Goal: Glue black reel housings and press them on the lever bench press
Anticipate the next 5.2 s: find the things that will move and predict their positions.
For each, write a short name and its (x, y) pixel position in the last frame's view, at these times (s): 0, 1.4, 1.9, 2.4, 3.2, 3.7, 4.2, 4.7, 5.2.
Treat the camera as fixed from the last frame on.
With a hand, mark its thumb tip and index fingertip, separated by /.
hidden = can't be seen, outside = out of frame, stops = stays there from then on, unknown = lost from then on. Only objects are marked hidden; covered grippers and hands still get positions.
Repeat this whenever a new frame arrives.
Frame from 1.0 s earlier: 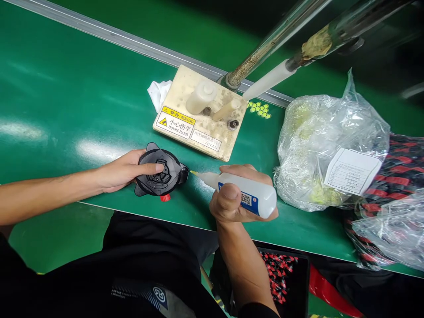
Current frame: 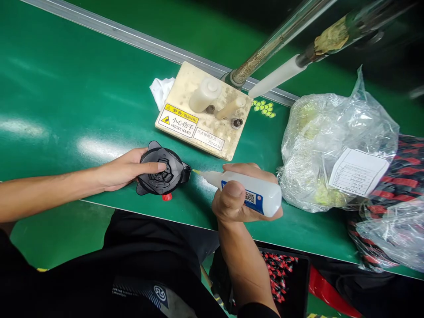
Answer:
black reel housing with red knob: (162, 171) (161, 171) (161, 171) (161, 171) (161, 172) (161, 171) (161, 171) (156, 177) (185, 180)
white glue bottle with blue label: (247, 193) (247, 191) (257, 209) (243, 205) (243, 208) (250, 209) (256, 210) (265, 193) (287, 167)
left hand: (171, 166)/(171, 164) (172, 165)/(171, 164) (170, 167)/(171, 162) (170, 166)/(172, 162) (170, 171)/(169, 160) (170, 170)/(170, 160) (167, 168)/(170, 161) (164, 170)/(167, 165) (195, 171)/(193, 167)
right hand: (227, 184)/(234, 177) (224, 180)/(245, 177) (228, 195)/(229, 174) (212, 194)/(215, 188) (213, 193)/(219, 186) unknown

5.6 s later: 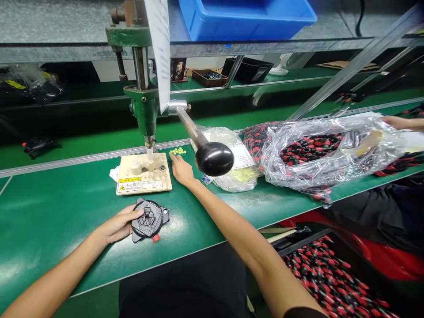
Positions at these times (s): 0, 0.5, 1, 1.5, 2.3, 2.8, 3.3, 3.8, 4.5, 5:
black reel housing with red knob: (148, 219) (143, 219) (145, 222) (147, 223) (121, 166) (133, 160) (133, 161) (133, 160) (138, 159) (133, 161)
metal press lever with black knob: (207, 150) (207, 150) (207, 150) (207, 150) (207, 150) (207, 150) (203, 168) (194, 172) (195, 167) (184, 164)
small yellow-green round insert: hidden (183, 197) (168, 216) (168, 222) (142, 164) hidden hidden hidden hidden hidden
left hand: (147, 210)/(153, 208) (145, 212)/(152, 209) (148, 219)/(153, 210) (148, 223)/(156, 217) (128, 169)/(121, 154) (138, 160)/(135, 149) stops
right hand: (174, 164)/(170, 157) (183, 195)/(183, 195) (165, 219)/(174, 215) (165, 225)/(167, 224) (164, 224)/(160, 224) (220, 186)/(217, 158) (183, 185)/(172, 192) (182, 189)/(171, 193) (182, 187)/(171, 192) (175, 188)/(171, 190)

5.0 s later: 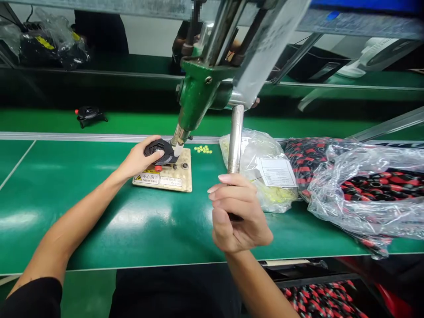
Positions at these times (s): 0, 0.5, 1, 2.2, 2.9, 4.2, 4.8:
black reel housing with red knob: (160, 153) (151, 134) (184, 114) (216, 122) stops
black reel housing with red knob: (89, 115) (89, 115) (89, 115) (89, 115) (89, 115) (108, 116) (95, 171)
metal press lever with black knob: (234, 177) (286, 179) (340, 193) stops
left hand: (164, 151)/(162, 138) (138, 132)/(134, 118) (175, 106)/(170, 104) unknown
right hand: (221, 208)/(214, 209) (179, 202)/(173, 192) (146, 232)/(147, 229) (149, 230)/(152, 229) (151, 231)/(156, 232) (200, 226)/(195, 226) (240, 201)/(251, 198)

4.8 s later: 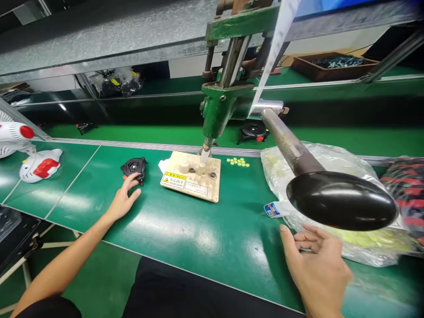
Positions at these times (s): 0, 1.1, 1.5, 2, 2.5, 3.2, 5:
black reel housing with red knob: (134, 169) (170, 214) (164, 208) (171, 212) (171, 213) (170, 212) (167, 212)
white glue bottle with blue label: (276, 209) (237, 236) (235, 228) (244, 239) (231, 253) (217, 241) hidden
left hand: (141, 189)/(139, 175) (174, 209)/(177, 205) (173, 212)/(177, 209) (176, 214)/(178, 209) (175, 215)/(178, 209) (176, 214)/(179, 211) (176, 219)/(178, 213)
right hand: (283, 225)/(303, 226) (238, 238)/(227, 232) (237, 224)/(227, 219) (233, 219)/(226, 223) (205, 230)/(206, 230) (205, 222)/(202, 225) unknown

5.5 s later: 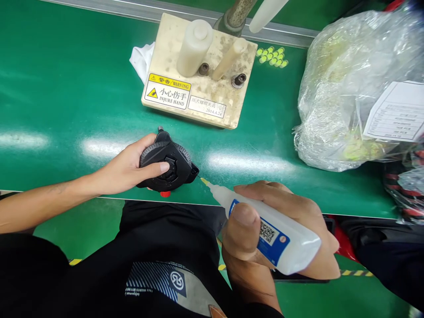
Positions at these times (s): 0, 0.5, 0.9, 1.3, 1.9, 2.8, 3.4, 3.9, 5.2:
black reel housing with red knob: (166, 165) (166, 165) (166, 165) (165, 165) (166, 158) (166, 154) (165, 155) (165, 155) (156, 72)
white glue bottle with blue label: hidden hidden (267, 218) (338, 196) (315, 168) (308, 169) stops
small yellow-green round insert: hidden hidden hidden hidden hidden hidden (236, 141) (196, 166) (201, 98)
left hand: (172, 164)/(169, 148) (173, 164)/(170, 148) (173, 163)/(169, 149) (171, 161)/(171, 148) (177, 150)/(176, 140) (176, 146)/(177, 136) (177, 149)/(182, 140) (177, 149)/(180, 142) (161, 60)/outside

